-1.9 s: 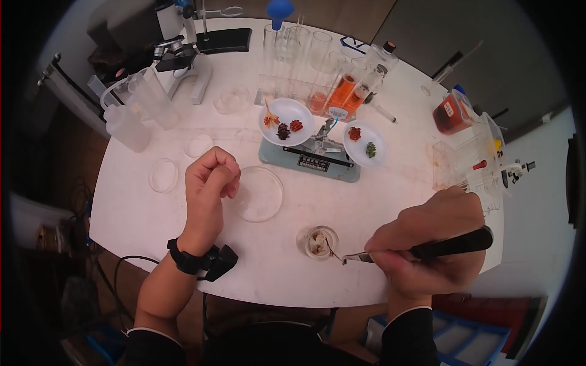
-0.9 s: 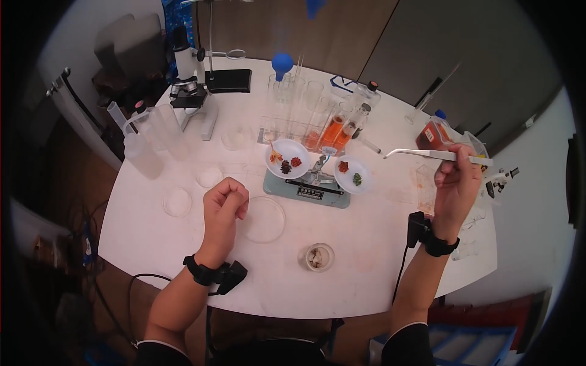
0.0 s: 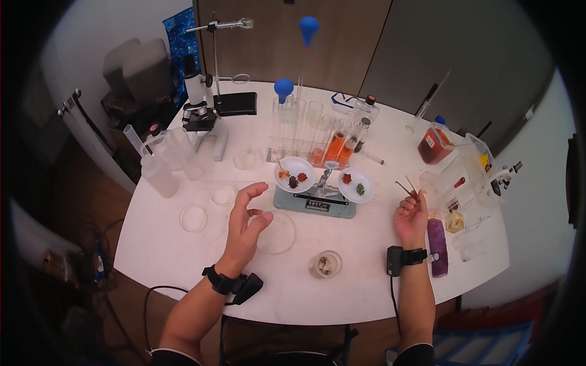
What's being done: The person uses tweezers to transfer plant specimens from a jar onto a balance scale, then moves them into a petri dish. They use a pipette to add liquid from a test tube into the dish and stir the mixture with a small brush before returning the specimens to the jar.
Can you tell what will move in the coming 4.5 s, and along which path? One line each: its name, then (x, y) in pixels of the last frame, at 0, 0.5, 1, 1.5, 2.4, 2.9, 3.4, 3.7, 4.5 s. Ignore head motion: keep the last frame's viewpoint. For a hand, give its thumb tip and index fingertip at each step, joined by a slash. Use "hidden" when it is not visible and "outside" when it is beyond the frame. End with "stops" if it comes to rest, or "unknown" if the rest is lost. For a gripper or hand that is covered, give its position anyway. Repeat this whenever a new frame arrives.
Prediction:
metal curved tweezers: (412, 194) (410, 196) (428, 175) (406, 154) (333, 160) (314, 165) (318, 166) (357, 145) (348, 156)
yellow dried flower with stem: (284, 173) (284, 173) (284, 173) (284, 173) (284, 173) (284, 173) (288, 168) (307, 149) (308, 165)
right hand: (421, 192)/(414, 193) (420, 192)/(413, 194) (443, 185)/(432, 179) (428, 154)/(426, 142) (324, 156)/(329, 157) (307, 163)/(311, 165) (311, 161)/(313, 163) (360, 144)/(360, 148) (342, 152)/(342, 157)

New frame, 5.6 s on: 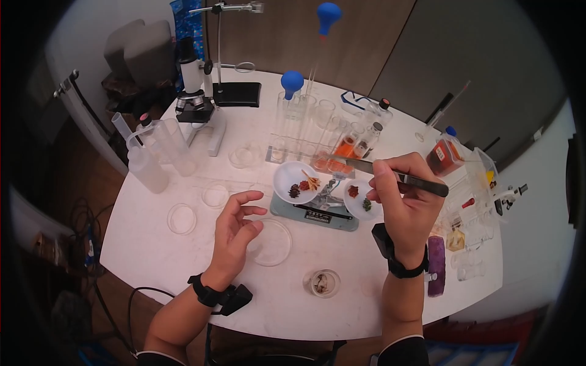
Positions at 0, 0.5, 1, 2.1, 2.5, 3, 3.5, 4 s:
metal curved tweezers: (380, 170) (370, 180) (362, 182) (355, 183) (360, 182) (361, 181) (368, 178) (350, 185)
yellow dried flower with stem: (312, 182) (312, 182) (314, 186) (316, 188) (315, 184) (314, 184) (315, 177) (302, 172)
right hand: (380, 165)/(379, 171) (360, 173)/(363, 178) (352, 176)/(356, 183) (345, 179)/(348, 184) (352, 177)/(354, 183) (353, 174)/(355, 182) (361, 171)/(362, 179) (342, 179)/(344, 185)

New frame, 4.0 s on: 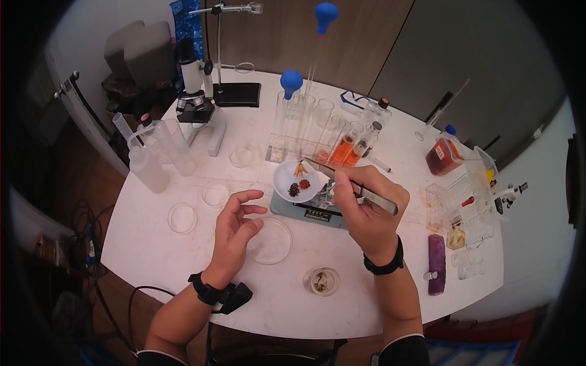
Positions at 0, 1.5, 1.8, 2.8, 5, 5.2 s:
metal curved tweezers: (348, 182) (356, 191) (352, 197) (371, 190) (360, 191) (358, 191)
yellow dried flower with stem: (300, 169) (294, 179) (294, 179) (303, 169) (302, 176) (302, 176)
right hand: (340, 177)/(343, 182) (347, 187)/(352, 189) (341, 190)/(346, 194) (366, 185)/(368, 189) (353, 184)/(356, 192) (352, 185)/(355, 192)

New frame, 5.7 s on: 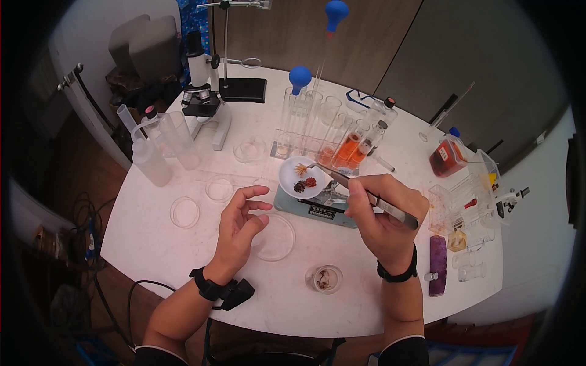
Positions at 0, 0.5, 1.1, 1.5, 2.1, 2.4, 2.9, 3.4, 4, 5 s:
metal curved tweezers: (359, 189) (363, 188) (389, 179) (410, 180) (443, 176) (435, 184) (424, 177) (424, 178) (422, 178) (415, 177)
right hand: (353, 185)/(356, 191) (359, 183)/(363, 187) (385, 175)/(388, 180) (413, 176)/(415, 178) (444, 172)/(446, 173) (432, 177)/(437, 188) (420, 175)/(426, 184) (421, 173)/(427, 184) (418, 174)/(423, 184) (410, 174)/(416, 183)

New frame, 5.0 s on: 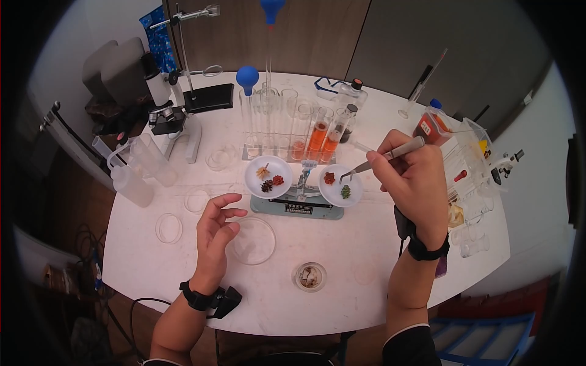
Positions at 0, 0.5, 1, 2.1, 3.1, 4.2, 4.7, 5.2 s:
metal curved tweezers: (382, 158) (382, 157) (383, 157) (379, 159) (379, 159) (400, 150) (427, 128) (400, 143)
right hand: (375, 156)/(385, 164) (375, 156)/(385, 164) (376, 154)/(388, 164) (372, 156)/(381, 166) (371, 155)/(382, 166) (398, 140)/(403, 151) (432, 125)/(432, 119) (397, 136)/(401, 143)

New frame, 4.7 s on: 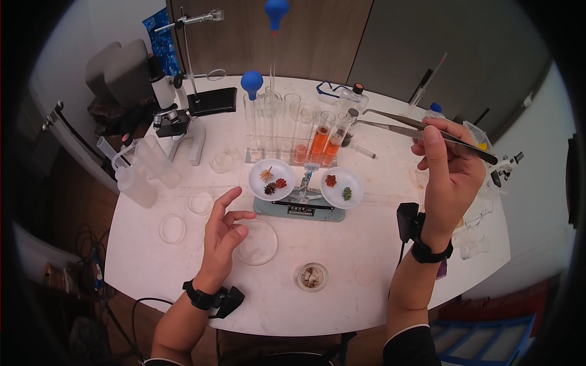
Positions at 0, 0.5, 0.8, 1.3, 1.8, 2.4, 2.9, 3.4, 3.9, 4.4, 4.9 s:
metal curved tweezers: (425, 132) (399, 147) (393, 149) (384, 150) (383, 150) (388, 146) (386, 146) (387, 145) (380, 147) (387, 150) (387, 150)
small green pine cone: (347, 193) (347, 193) (347, 193) (347, 193) (347, 192) (346, 181) (345, 179) (343, 182) (345, 181) (354, 189) (354, 188)
right hand: (429, 129)/(430, 122) (397, 140)/(400, 146) (387, 143)/(391, 147) (379, 146)/(383, 148) (379, 146)/(383, 145) (385, 139)/(387, 140) (383, 138)/(387, 139) (384, 137)/(387, 139) (377, 140)/(380, 142) (384, 145)/(387, 144) (384, 145)/(386, 145)

